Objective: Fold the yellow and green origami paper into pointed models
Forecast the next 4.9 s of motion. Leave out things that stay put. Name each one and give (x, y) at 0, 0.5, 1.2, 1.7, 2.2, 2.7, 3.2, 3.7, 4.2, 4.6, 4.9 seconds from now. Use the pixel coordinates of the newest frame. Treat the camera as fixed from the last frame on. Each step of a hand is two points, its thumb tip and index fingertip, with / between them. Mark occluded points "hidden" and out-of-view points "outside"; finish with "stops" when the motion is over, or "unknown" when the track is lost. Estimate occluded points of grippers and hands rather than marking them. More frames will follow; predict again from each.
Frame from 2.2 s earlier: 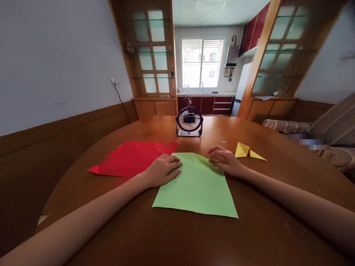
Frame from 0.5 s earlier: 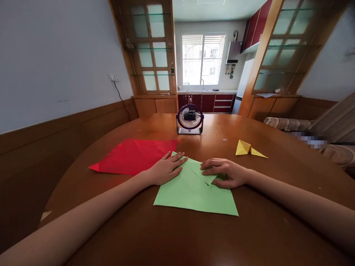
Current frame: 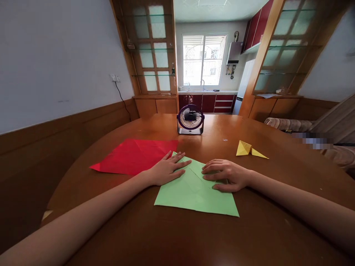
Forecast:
green origami paper: (195, 187) (196, 187) (196, 187) (196, 187) (197, 187) (196, 187) (195, 186) (195, 186) (196, 184) (201, 177) (190, 159)
left hand: (185, 172)/(192, 161) (189, 172)/(193, 161) (192, 168)/(193, 159) (192, 169)/(195, 161) (198, 172)/(202, 163) (189, 161)/(192, 160) (176, 152)/(175, 161) (171, 151)/(172, 153) (174, 158)/(178, 153) (178, 152)/(178, 156) (167, 146)/(168, 145)
right hand: (215, 190)/(203, 181) (215, 190)/(203, 182) (215, 189)/(203, 182) (215, 188)/(203, 181) (215, 188)/(203, 182) (215, 187)/(203, 182) (215, 187)/(203, 181) (215, 188)/(203, 181) (214, 164)/(206, 163) (216, 148)/(216, 138) (216, 151)/(213, 141)

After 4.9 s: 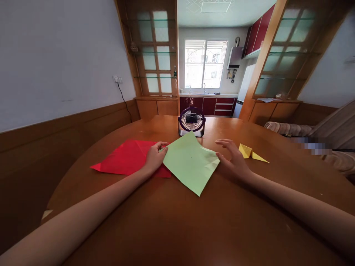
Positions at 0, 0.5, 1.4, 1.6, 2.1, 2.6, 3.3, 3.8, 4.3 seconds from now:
green origami paper: (191, 160) (194, 157) (194, 154) (196, 153) (195, 153) (195, 154) (196, 151) (198, 154) (192, 152)
left hand: (169, 147)/(169, 146) (172, 155)/(175, 156) (193, 175)/(193, 164) (194, 173)/(194, 167) (189, 164)/(190, 158) (181, 165)/(187, 163) (182, 169)/(192, 168) (184, 171)/(194, 172) (175, 157)/(179, 161)
right hand: (217, 153)/(215, 143) (211, 164)/(207, 164) (210, 168)/(207, 169) (209, 168)/(207, 169) (214, 159)/(214, 145) (214, 156)/(212, 152) (217, 153)/(214, 153) (212, 157)/(212, 141) (198, 166)/(193, 165)

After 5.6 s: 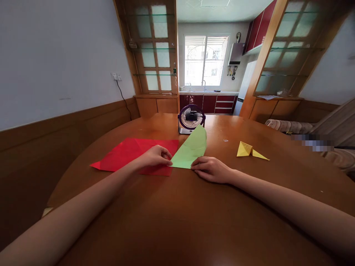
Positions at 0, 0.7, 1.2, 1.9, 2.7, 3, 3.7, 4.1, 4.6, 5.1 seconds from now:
green origami paper: (191, 150) (192, 150) (193, 148) (192, 148) (192, 149) (191, 149) (193, 150) (193, 148) (189, 143) (194, 145)
left hand: (173, 165)/(172, 161) (171, 166)/(171, 158) (178, 167)/(188, 169) (182, 171)/(191, 168) (175, 169)/(179, 172) (171, 166)/(161, 171) (175, 154)/(168, 161) (179, 154)/(177, 156) (169, 144)/(169, 136) (171, 157)/(185, 153)
right hand: (197, 172)/(190, 172) (197, 172)/(193, 168) (199, 172)/(193, 168) (201, 177)/(199, 177) (202, 174)/(201, 177) (202, 173)/(201, 176) (201, 175)/(197, 176) (200, 175)/(192, 174) (202, 171)/(193, 169) (202, 166)/(196, 157)

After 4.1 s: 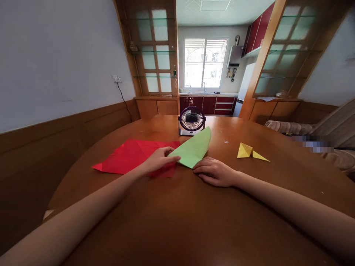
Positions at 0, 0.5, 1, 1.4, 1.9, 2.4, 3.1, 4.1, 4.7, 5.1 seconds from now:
left hand: (180, 156)/(178, 157) (170, 145)/(170, 138) (172, 159)/(186, 155) (177, 166)/(182, 157) (179, 167)/(184, 157) (179, 163)/(186, 155) (179, 163)/(179, 150) (177, 163)/(181, 158) (178, 166)/(186, 164) (181, 166)/(188, 163)
right hand: (201, 176)/(193, 176) (203, 173)/(194, 170) (203, 168)/(197, 159) (202, 168)/(197, 165) (201, 169)/(196, 165) (204, 164)/(198, 161) (210, 157)/(206, 145) (208, 151)/(210, 137) (212, 151)/(211, 145) (210, 151)/(209, 146)

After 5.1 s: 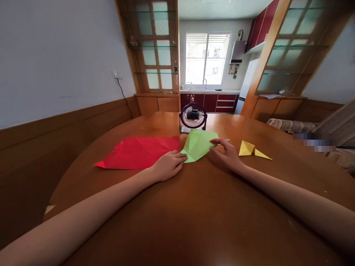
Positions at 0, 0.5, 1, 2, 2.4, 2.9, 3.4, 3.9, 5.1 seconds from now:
green origami paper: (196, 146) (196, 143) (195, 142) (197, 147) (196, 147) (195, 145) (190, 142) (189, 143) (184, 148)
left hand: (183, 163)/(190, 160) (184, 164)/(192, 160) (185, 162)/(191, 159) (184, 163)/(189, 161) (182, 163)/(189, 161) (184, 162)/(188, 158) (178, 143)/(179, 150) (182, 155)/(175, 159) (181, 166)/(174, 168)
right hand: (212, 148)/(211, 143) (207, 150)/(201, 139) (198, 155)/(196, 135) (213, 145)/(212, 133) (210, 149)/(206, 142) (201, 155)/(197, 140) (199, 163)/(190, 147) (204, 153)/(202, 142) (198, 163)/(190, 160)

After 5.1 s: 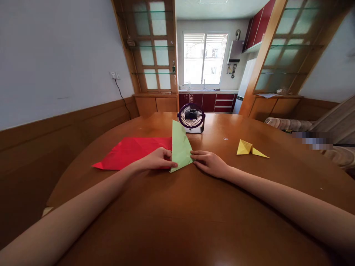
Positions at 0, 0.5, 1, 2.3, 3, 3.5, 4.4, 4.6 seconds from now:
green origami paper: (181, 148) (182, 148) (182, 149) (193, 151) (193, 152) (197, 152) stops
left hand: (179, 166)/(171, 168) (177, 162)/(172, 160) (178, 167)/(172, 169) (175, 172)/(171, 172) (179, 171)/(170, 172) (181, 169)/(174, 169) (184, 177)/(187, 172) (186, 180)/(186, 172)
right hand: (196, 162)/(187, 160) (196, 166)/(187, 159) (196, 167)/(188, 162) (202, 168)/(196, 168) (204, 174)/(195, 172) (205, 170)/(205, 175) (219, 160)/(204, 149) (220, 164)/(212, 162)

